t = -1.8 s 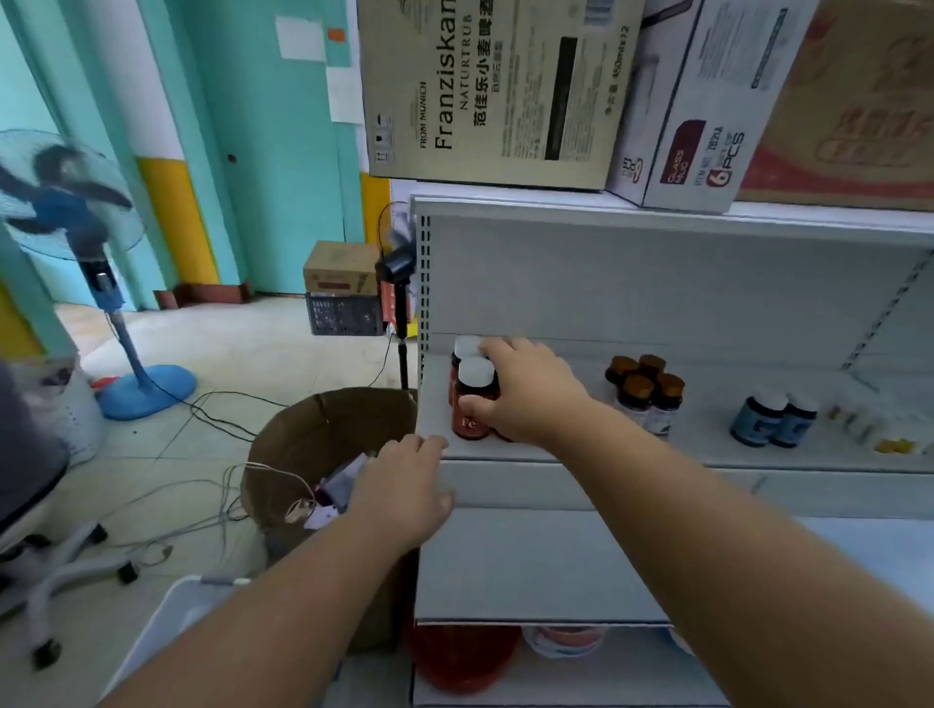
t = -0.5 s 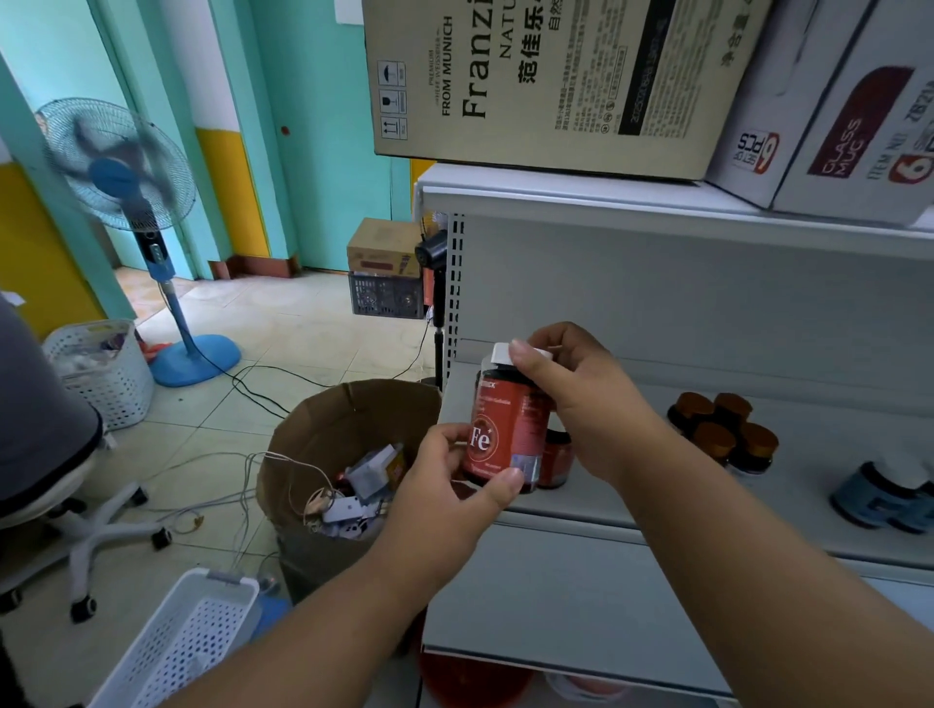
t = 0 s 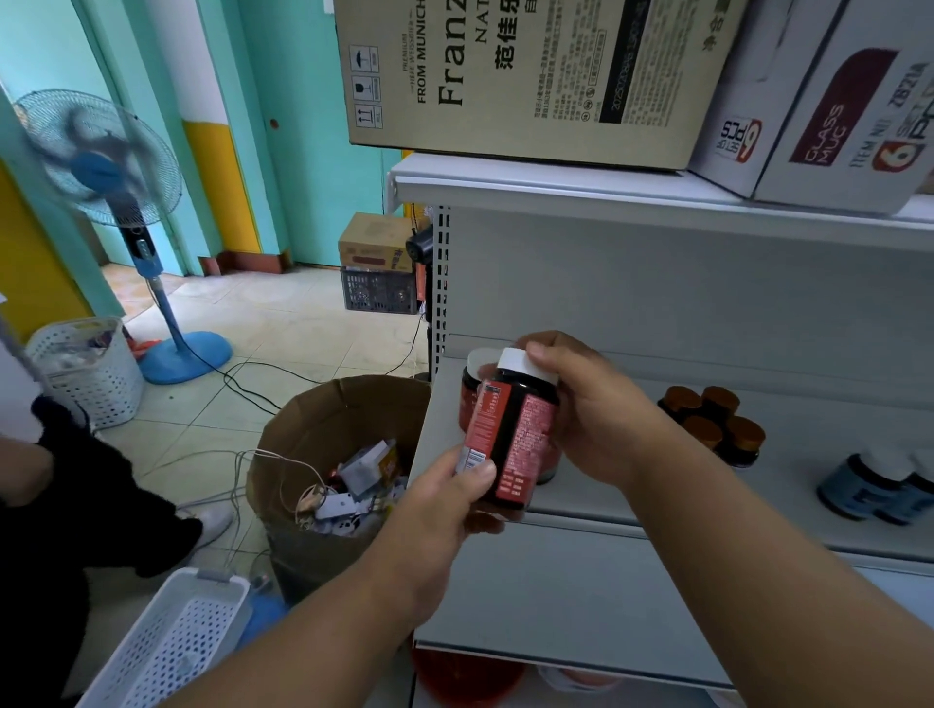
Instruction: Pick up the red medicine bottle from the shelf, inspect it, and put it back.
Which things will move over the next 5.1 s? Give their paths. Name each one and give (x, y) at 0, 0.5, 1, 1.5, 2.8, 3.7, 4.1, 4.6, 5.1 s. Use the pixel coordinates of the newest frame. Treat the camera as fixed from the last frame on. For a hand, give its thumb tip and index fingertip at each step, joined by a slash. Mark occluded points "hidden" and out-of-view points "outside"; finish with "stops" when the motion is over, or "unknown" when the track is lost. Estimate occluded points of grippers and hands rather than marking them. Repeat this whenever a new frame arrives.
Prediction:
red medicine bottle with white cap: (511, 432) (506, 423) (504, 422) (503, 406) (462, 423) (419, 431) stops
red medicine bottle with white cap: (550, 461) (550, 461) (550, 461) (550, 461) (550, 461) (504, 448) (478, 445) (461, 446) (453, 434)
left hand: (505, 468)/(512, 451) (487, 460)/(510, 452) (524, 476)/(504, 436) (522, 428)/(506, 364) (475, 509)/(441, 435) (485, 512)/(477, 450) (463, 487)/(465, 457) (421, 480)/(468, 471) (403, 458)/(459, 468)
right hand: (515, 350)/(506, 361) (506, 351)/(503, 354) (498, 350)/(521, 336) (486, 453)/(512, 359) (464, 405)/(481, 369) (516, 380)/(518, 375) (479, 374)/(496, 379) (491, 367)/(474, 378) (467, 375)/(476, 364)

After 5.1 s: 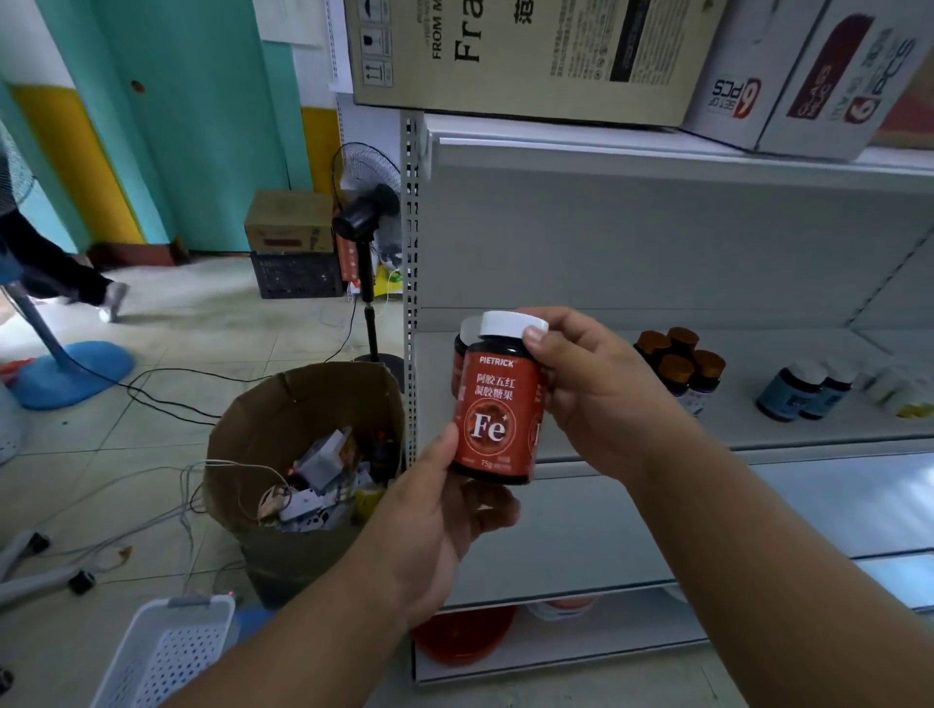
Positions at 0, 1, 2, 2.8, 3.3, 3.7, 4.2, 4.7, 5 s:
red medicine bottle with white cap: (501, 397) (500, 359) (549, 384) (537, 399) stops
red medicine bottle with white cap: (466, 347) (466, 347) (466, 347) (467, 349) (497, 340) (515, 390) (502, 397) stops
left hand: (477, 424)/(503, 430) (513, 377)/(504, 316) (500, 463)/(451, 404) (495, 487)/(450, 410) (497, 453)/(451, 391) (526, 457)/(510, 419) (498, 443)/(499, 423) (464, 422)/(521, 441) (507, 448)/(505, 433)
right hand: (520, 337)/(510, 327) (480, 402)/(502, 308) (546, 364)/(553, 327) (461, 328)/(480, 306) (511, 272)/(513, 273) (522, 321)/(519, 319) (512, 317)/(521, 328) (524, 334)/(498, 328) (507, 342)/(515, 326)

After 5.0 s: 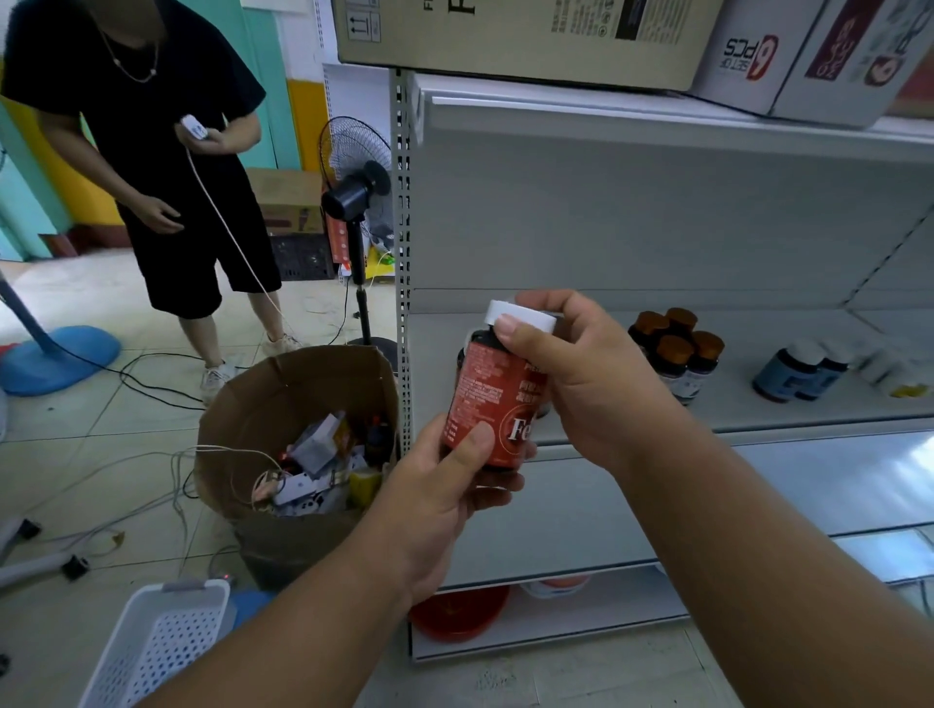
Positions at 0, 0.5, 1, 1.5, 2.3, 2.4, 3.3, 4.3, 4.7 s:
red medicine bottle with white cap: (499, 387) (503, 375) (501, 380) (516, 385) (473, 270) (470, 295) (462, 328) stops
red medicine bottle with white cap: (516, 315) (516, 315) (516, 315) (516, 315) (516, 315) (516, 315) (531, 268) (516, 391) (499, 391)
left hand: (505, 432)/(502, 417) (531, 449)/(493, 382) (510, 421)/(504, 348) (524, 338)/(533, 393) (490, 443)/(439, 378) (490, 450)/(440, 386) (491, 450)/(437, 384) (489, 434)/(501, 413) (450, 405)/(488, 416)
right hand: (505, 322)/(513, 305) (512, 335)/(527, 290) (492, 421)/(524, 329) (495, 293)/(487, 340) (475, 251)/(491, 220) (466, 280)/(479, 242) (542, 255)/(556, 218) (547, 315)/(513, 312) (518, 320)/(493, 315)

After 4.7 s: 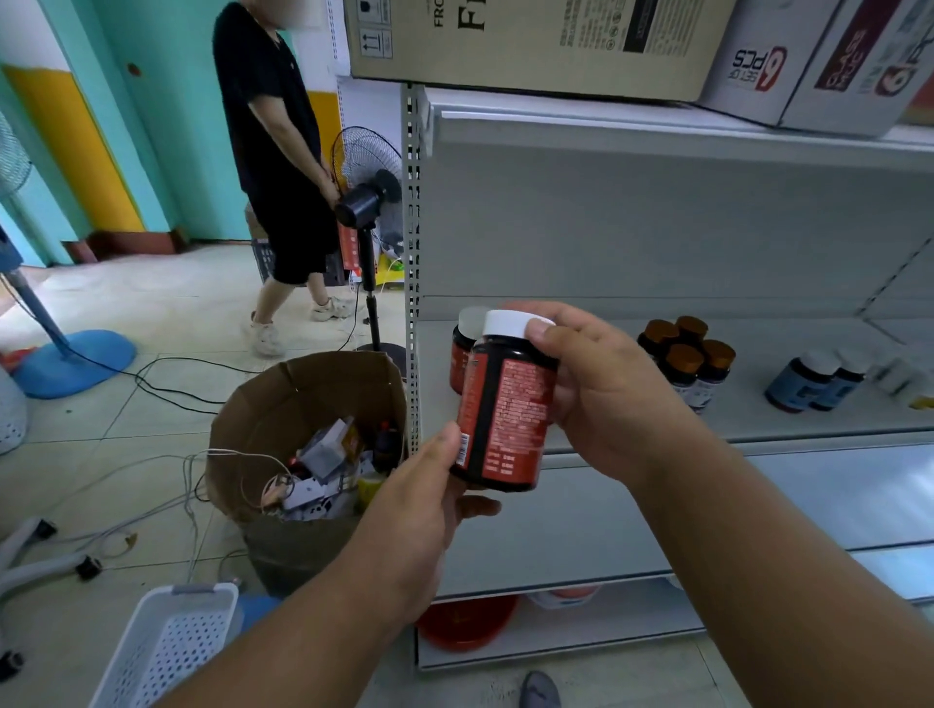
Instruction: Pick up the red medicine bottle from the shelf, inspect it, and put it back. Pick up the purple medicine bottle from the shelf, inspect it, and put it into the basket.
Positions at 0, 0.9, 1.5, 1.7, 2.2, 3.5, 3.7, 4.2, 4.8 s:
red medicine bottle with white cap: (506, 400) (495, 396) (500, 373) (515, 374) (538, 384) (522, 326) stops
purple medicine bottle with orange cap: (682, 368) (682, 368) (682, 368) (682, 368) (682, 368) (682, 368) (682, 368) (684, 383) (721, 374)
left hand: (458, 413)/(495, 424) (488, 452)/(479, 419) (491, 401)/(468, 316) (516, 435)/(494, 353) (546, 351)/(545, 416) (510, 457)/(451, 394) (523, 461)/(481, 436) (706, 436)/(663, 412) (750, 427)/(719, 391)
right hand: (526, 329)/(501, 324) (493, 327)/(502, 305) (479, 422)/(511, 337) (484, 409)/(520, 327) (522, 302)/(512, 350) (541, 315)/(547, 293) (598, 353)/(602, 328) (699, 372)/(708, 360) (762, 325)/(772, 320)

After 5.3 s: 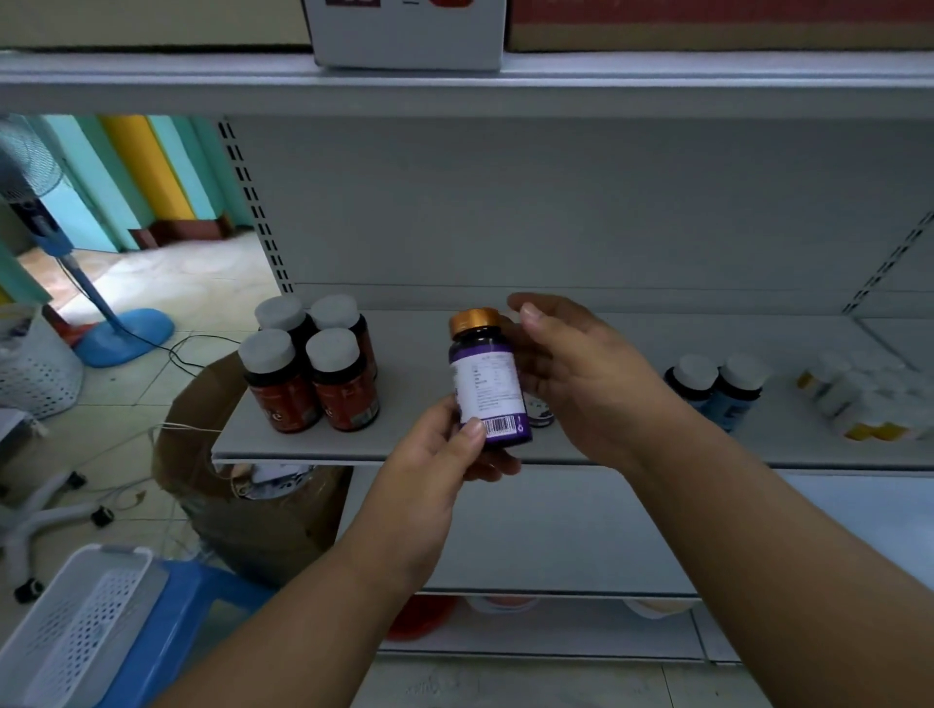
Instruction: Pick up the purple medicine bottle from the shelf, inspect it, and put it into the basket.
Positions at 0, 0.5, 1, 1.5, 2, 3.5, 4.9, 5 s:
purple medicine bottle with orange cap: (489, 380) (496, 382) (496, 379) (506, 353) (535, 403) (487, 382) stops
purple medicine bottle with orange cap: (539, 410) (539, 410) (539, 410) (539, 410) hidden (541, 386) (452, 445) (450, 441)
left hand: (488, 429)/(492, 398) (470, 422)/(501, 403) (456, 409)/(513, 412) (500, 396)/(488, 337) (552, 404)/(543, 430) (508, 489)/(467, 407) (420, 484)/(449, 458) (394, 480)/(446, 454)
right hand: (510, 311)/(501, 308) (511, 320)/(486, 327) (512, 329)/(495, 330) (511, 387)/(506, 317) (520, 330)/(518, 355) (536, 373)/(543, 346) (442, 375)/(447, 385) (440, 383)/(450, 383)

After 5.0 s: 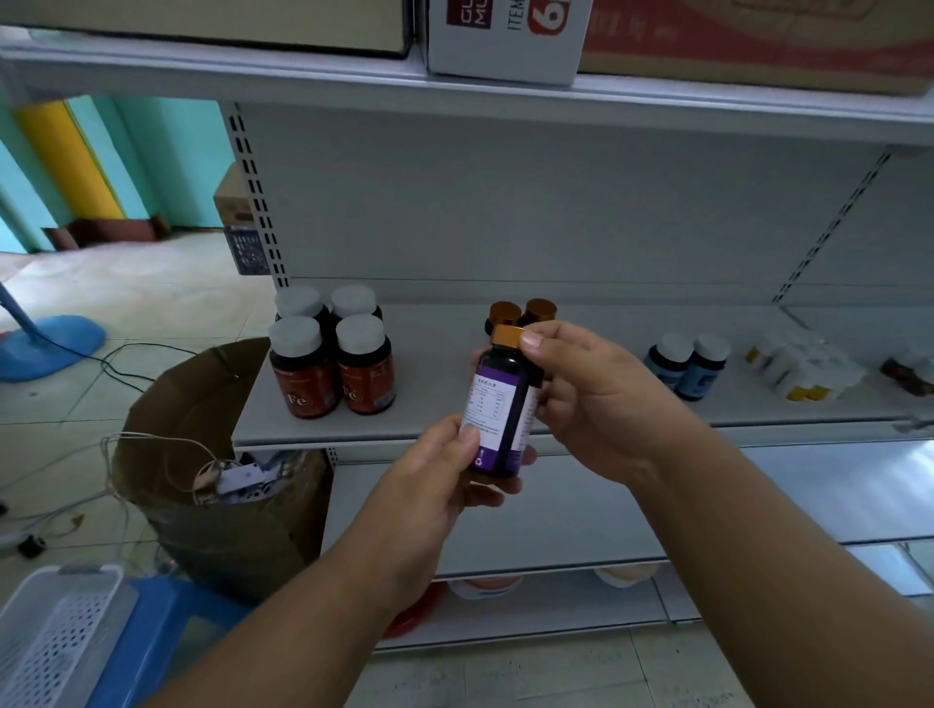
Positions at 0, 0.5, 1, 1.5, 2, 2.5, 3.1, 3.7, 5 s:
purple medicine bottle with orange cap: (502, 401) (500, 404) (518, 414) (510, 390) (545, 406) (554, 377) (548, 365) (544, 379) hidden
purple medicine bottle with orange cap: (502, 314) (502, 314) (502, 314) (502, 314) (502, 314) (502, 314) (502, 314) (500, 307) (528, 400)
left hand: (469, 431)/(499, 413) (462, 434)/(502, 427) (510, 453)/(519, 438) (508, 392)/(498, 324) (554, 370)/(576, 439) (546, 421)/(518, 380) (521, 446)/(472, 381) (514, 448)/(472, 381) (531, 451)/(519, 413)
right hand: (512, 343)/(503, 349) (513, 354)/(495, 347) (525, 364)/(521, 360) (511, 437)/(524, 366) (547, 332)/(532, 382) (566, 346)/(572, 320) (537, 340)/(544, 315) (508, 268)/(513, 273) (540, 326)/(543, 328)

